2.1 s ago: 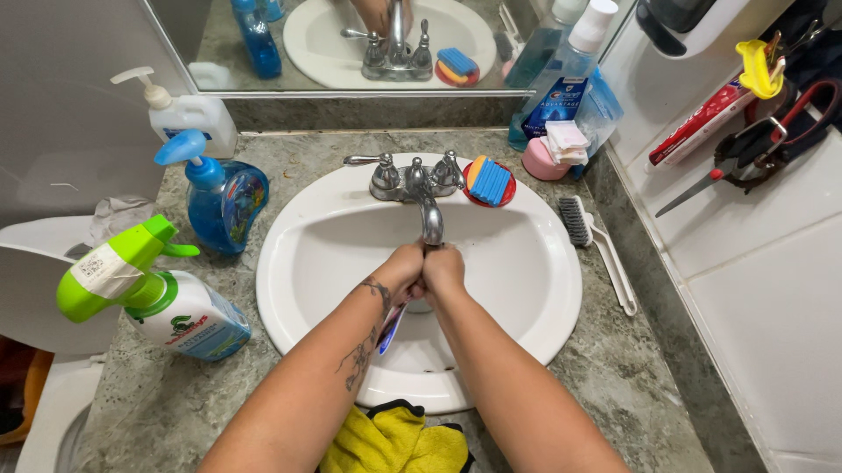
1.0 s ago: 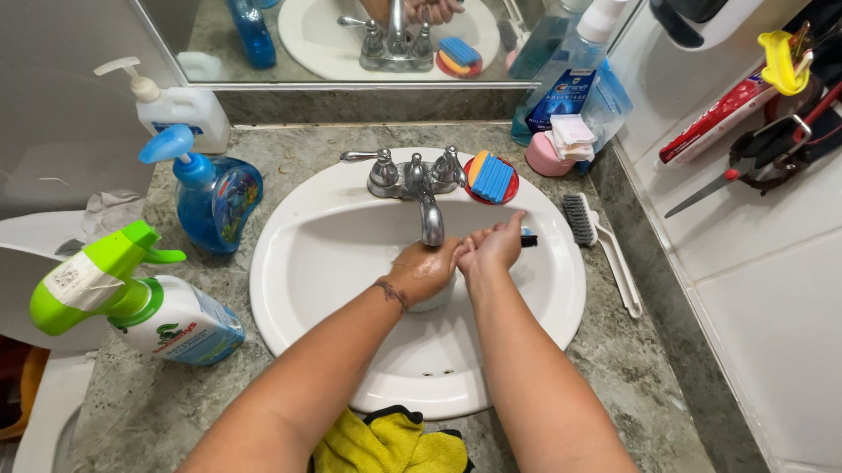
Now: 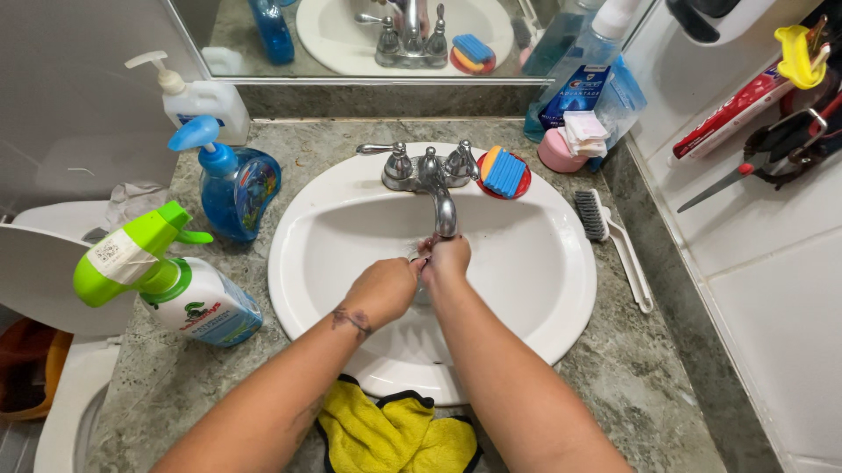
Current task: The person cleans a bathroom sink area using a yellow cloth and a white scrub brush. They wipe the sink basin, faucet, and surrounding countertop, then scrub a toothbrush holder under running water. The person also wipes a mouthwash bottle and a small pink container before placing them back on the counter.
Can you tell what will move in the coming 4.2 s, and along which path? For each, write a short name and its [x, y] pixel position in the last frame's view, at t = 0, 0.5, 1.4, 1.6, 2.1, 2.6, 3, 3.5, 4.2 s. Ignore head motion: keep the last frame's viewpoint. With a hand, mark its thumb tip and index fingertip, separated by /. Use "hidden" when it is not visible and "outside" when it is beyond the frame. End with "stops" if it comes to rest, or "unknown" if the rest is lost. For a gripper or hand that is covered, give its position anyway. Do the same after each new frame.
pair of toothbrushes (blue-white and black-pink): [424, 260] [429, 260] [506, 226] [522, 223] [561, 220] [531, 228] [656, 344] [660, 356] [636, 359]
gray ceramic toothbrush holder: [421, 294] [421, 294] [421, 294] [421, 294] [421, 294] [421, 294] [472, 275] [476, 279] [464, 262]
left hand: [418, 261]/[406, 285] [419, 267]/[408, 285] [473, 221]/[468, 242] [475, 245]/[461, 260] [459, 252]/[447, 259] [455, 256]/[449, 255] [445, 257]/[439, 246] [449, 265]/[448, 251] [456, 290]/[434, 236]
right hand: [459, 225]/[439, 233] [465, 230]/[445, 240] [486, 225]/[477, 228] [515, 211]/[505, 215] [536, 226]/[534, 228] [515, 241]/[512, 241] [635, 354]/[651, 338] [657, 362]/[669, 353] [628, 259]/[635, 253]

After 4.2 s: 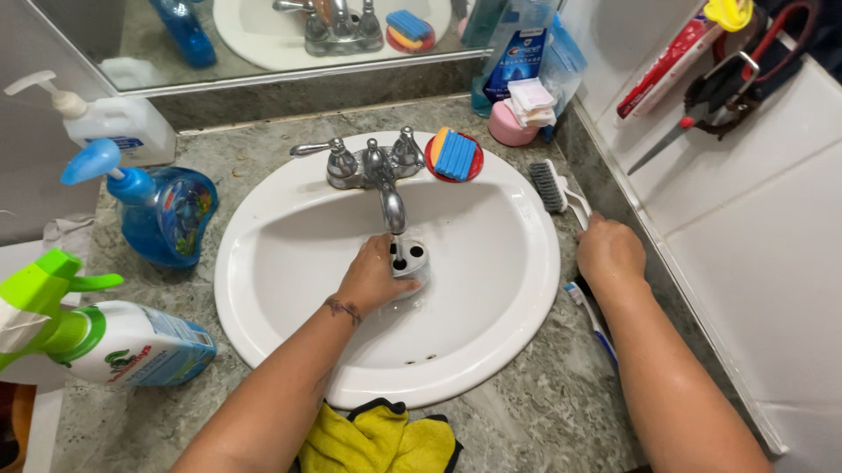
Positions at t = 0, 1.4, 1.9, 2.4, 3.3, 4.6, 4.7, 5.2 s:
gray ceramic toothbrush holder: [408, 265] [344, 272] [346, 277] [353, 283] [368, 272] [357, 279] stops
white scrub brush: [571, 201] [437, 262] [443, 257] [452, 229] [446, 268] [427, 258] [419, 260] [420, 253]
left hand: [419, 287]/[391, 234] [412, 288]/[390, 248] [413, 285]/[392, 244] [413, 293]/[390, 249] [405, 298]/[394, 247] stops
right hand: [588, 232]/[594, 224] [436, 266]/[438, 249] [447, 263]/[449, 248] [456, 231]/[456, 226] [465, 266]/[459, 253] [433, 257]/[437, 246] [429, 265]/[435, 252] [427, 253]/[434, 242]

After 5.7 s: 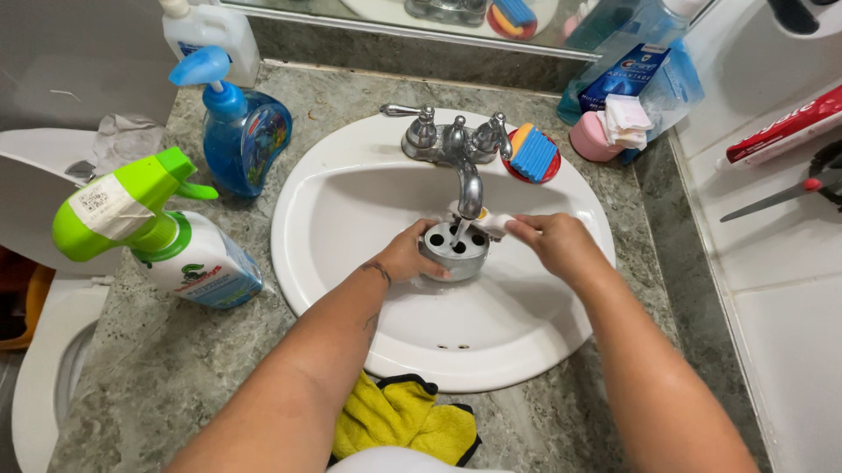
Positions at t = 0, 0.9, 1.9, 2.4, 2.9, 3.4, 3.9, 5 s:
gray ceramic toothbrush holder: [454, 252] [452, 260] [451, 255] [453, 279] [450, 271] [449, 263] [452, 260] [447, 244]
white scrub brush: [500, 225] [474, 255] [541, 245] [488, 260] [514, 261] [539, 263] [498, 276] [503, 260]
left hand: [446, 278]/[442, 227] [447, 278]/[444, 227] [451, 264]/[441, 230] [464, 274]/[466, 241] [455, 262]/[451, 233] [451, 252]/[449, 233] [447, 217]/[456, 237] [441, 212]/[445, 223]
right hand: [498, 230]/[501, 228] [500, 264]/[504, 255] [560, 259]/[558, 260] [503, 263]/[510, 269] [525, 262]/[527, 270] [550, 260]/[549, 269] [507, 276]/[511, 294] [504, 253]/[530, 266]

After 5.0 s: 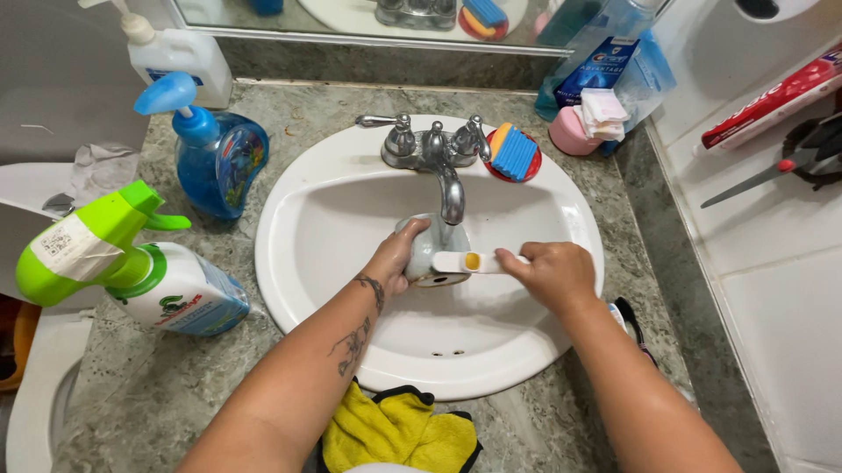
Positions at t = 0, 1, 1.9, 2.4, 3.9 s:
gray ceramic toothbrush holder: [435, 250] [442, 237] [440, 234] [423, 237] [433, 242]
white scrub brush: [491, 263] [465, 262] [481, 256] [548, 243] [500, 279]
left hand: [426, 218]/[433, 229] [428, 199]/[437, 214] [419, 200]/[440, 210] [394, 199]/[413, 220] [423, 214]/[413, 227]
right hand: [492, 256]/[518, 267] [484, 251]/[510, 261] [501, 244]/[520, 252] [559, 247]/[556, 238] [490, 259]/[502, 240]

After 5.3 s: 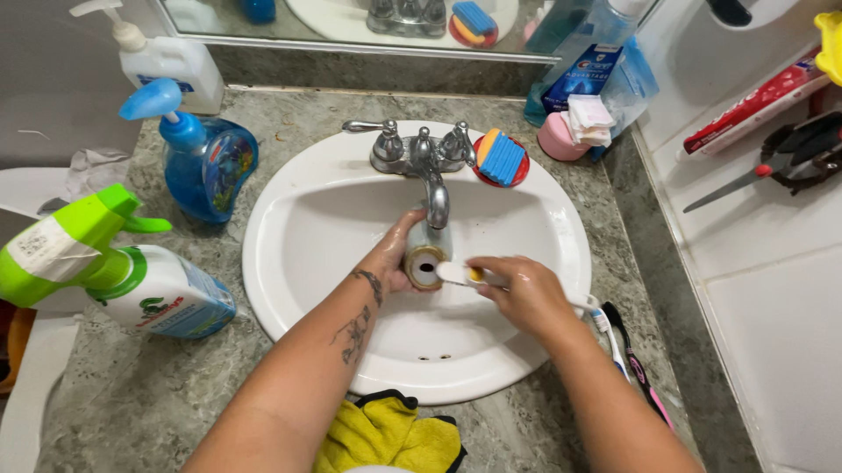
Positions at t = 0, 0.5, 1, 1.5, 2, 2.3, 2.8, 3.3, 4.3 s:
gray ceramic toothbrush holder: [426, 255] [423, 259] [420, 248] [421, 248] [422, 250] [418, 248] [421, 243] [427, 241] [411, 238]
white scrub brush: [487, 279] [493, 266] [500, 278] [491, 265] [487, 262] [496, 252] [502, 280] [460, 303] [444, 302]
left hand: [422, 211]/[436, 239] [427, 222]/[435, 239] [408, 210]/[429, 233] [403, 210]/[432, 228] [401, 213]/[433, 230] [394, 216]/[422, 233] [387, 210]/[429, 228] [428, 227]/[418, 218] [422, 227]/[401, 224]
right hand: [476, 286]/[470, 258] [482, 278]/[475, 247] [481, 287]/[477, 254] [475, 280]/[474, 248] [467, 270]/[463, 237] [474, 265]/[469, 233] [495, 282]/[502, 258] [461, 269]/[485, 245] [446, 261]/[467, 240]

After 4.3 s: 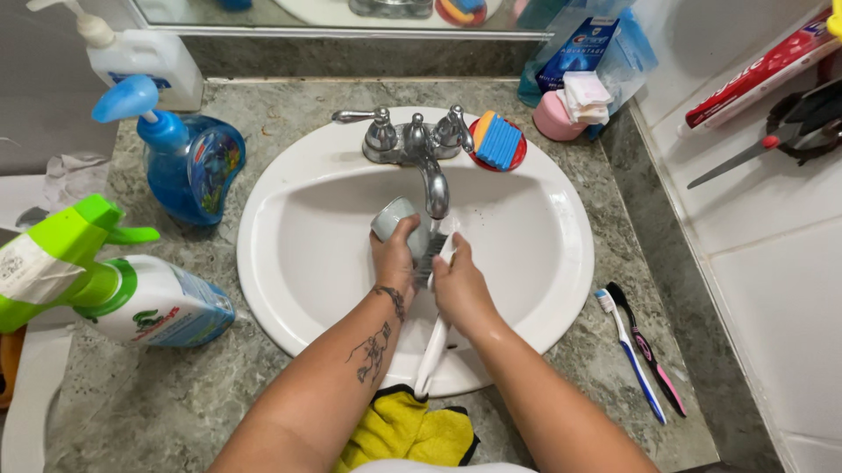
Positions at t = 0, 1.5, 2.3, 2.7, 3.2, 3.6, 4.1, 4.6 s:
gray ceramic toothbrush holder: [404, 231] [414, 234] [416, 238] stops
white scrub brush: [441, 296] [468, 280] [442, 299] [442, 309] [469, 304] [449, 314] [474, 294] [473, 286]
left hand: [414, 219]/[393, 217] [394, 216]/[413, 214] [385, 219]/[413, 221] [392, 216]/[413, 227] [390, 221]/[408, 231] [388, 216]/[412, 226] [387, 221]/[413, 231] [390, 223]/[416, 235]
right hand: [440, 254]/[461, 231] [473, 237]/[477, 229] [451, 256]/[467, 240] [441, 266]/[459, 237] [446, 272]/[456, 243] [433, 287]/[438, 257] [452, 262]/[461, 235] [455, 253]/[464, 225]

